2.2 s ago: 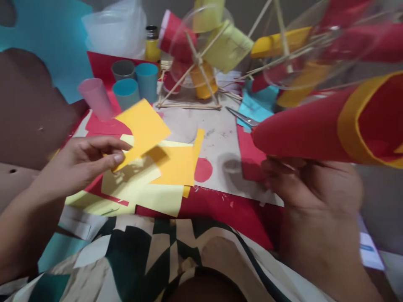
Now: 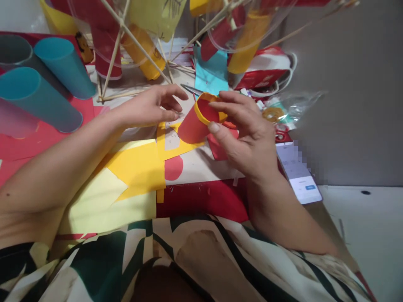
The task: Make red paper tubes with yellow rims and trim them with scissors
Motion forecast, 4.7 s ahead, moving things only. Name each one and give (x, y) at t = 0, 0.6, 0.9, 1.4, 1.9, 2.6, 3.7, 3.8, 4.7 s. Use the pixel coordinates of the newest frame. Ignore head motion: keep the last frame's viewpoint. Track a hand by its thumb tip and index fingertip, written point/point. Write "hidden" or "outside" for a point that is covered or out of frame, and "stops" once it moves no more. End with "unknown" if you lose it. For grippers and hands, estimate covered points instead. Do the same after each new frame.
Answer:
small yellow paper piece with round cutout: (181, 147) (180, 147) (182, 146) (182, 146) (181, 148) (181, 148) (181, 148) (181, 148) (187, 140)
left hand: (179, 122)/(191, 105) (168, 129)/(180, 128) (170, 131)/(180, 127) (170, 130)/(180, 129) (171, 131)/(181, 129) (173, 132)/(182, 129) (171, 132)/(178, 130) (170, 132)/(177, 130) (189, 134)/(206, 81)
right hand: (207, 127)/(207, 109) (204, 129)/(202, 126) (218, 123)/(214, 121) (218, 128)/(217, 132) (207, 135)/(211, 139) (204, 135)/(212, 139) (196, 141)/(199, 124) (203, 138)/(206, 115) (259, 84)/(247, 86)

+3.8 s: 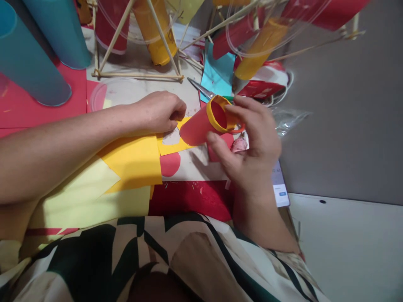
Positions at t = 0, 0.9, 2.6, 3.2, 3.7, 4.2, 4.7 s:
red paper tube with yellow rim: (205, 122) (214, 117) (208, 111) (218, 68) (247, 76) (256, 77) (238, 86)
small yellow paper piece with round cutout: (179, 143) (188, 135) stops
left hand: (171, 125)/(178, 124) (195, 129)/(221, 75) (195, 144)/(218, 72) (229, 99)/(208, 59) (232, 106)/(224, 16) (229, 98)/(234, 63) (233, 102)/(230, 98)
right hand: (210, 135)/(219, 111) (274, 89)/(260, 89) (384, 81)/(380, 75) (305, 97)/(262, 109) (294, 107)/(251, 121) (272, 111)/(244, 129) (248, 122)/(231, 138)

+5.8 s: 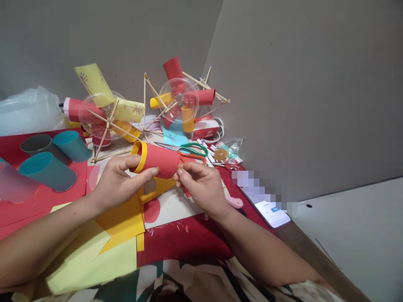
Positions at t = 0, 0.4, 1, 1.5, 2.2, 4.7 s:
red paper tube with yellow rim: (157, 159) (157, 159) (152, 157) (158, 165) (160, 177) hidden
pale yellow paper scrap: (83, 247) (83, 247) (83, 247) (83, 247) (83, 247) outside
left hand: (159, 169)/(157, 175) (160, 167)/(160, 170) (155, 160)/(154, 159) (163, 170)/(159, 177) (168, 192)/(156, 195) outside
right hand: (176, 170)/(174, 177) (175, 165)/(176, 174) (177, 162)/(176, 170) (172, 168)/(176, 178) (166, 195)/(158, 174) unknown

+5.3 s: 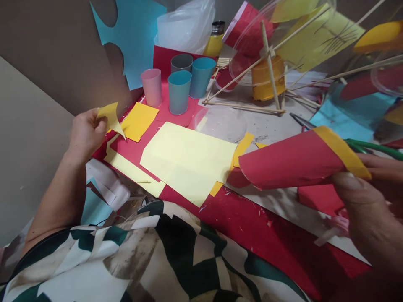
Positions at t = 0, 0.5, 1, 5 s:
red paper tube with yellow rim: hidden (298, 158) (389, 139) outside
golden yellow paper sheet: (139, 121) (139, 121) (139, 121) (209, 132)
pale yellow paper scrap: (128, 121) (139, 112) (139, 112) (203, 102)

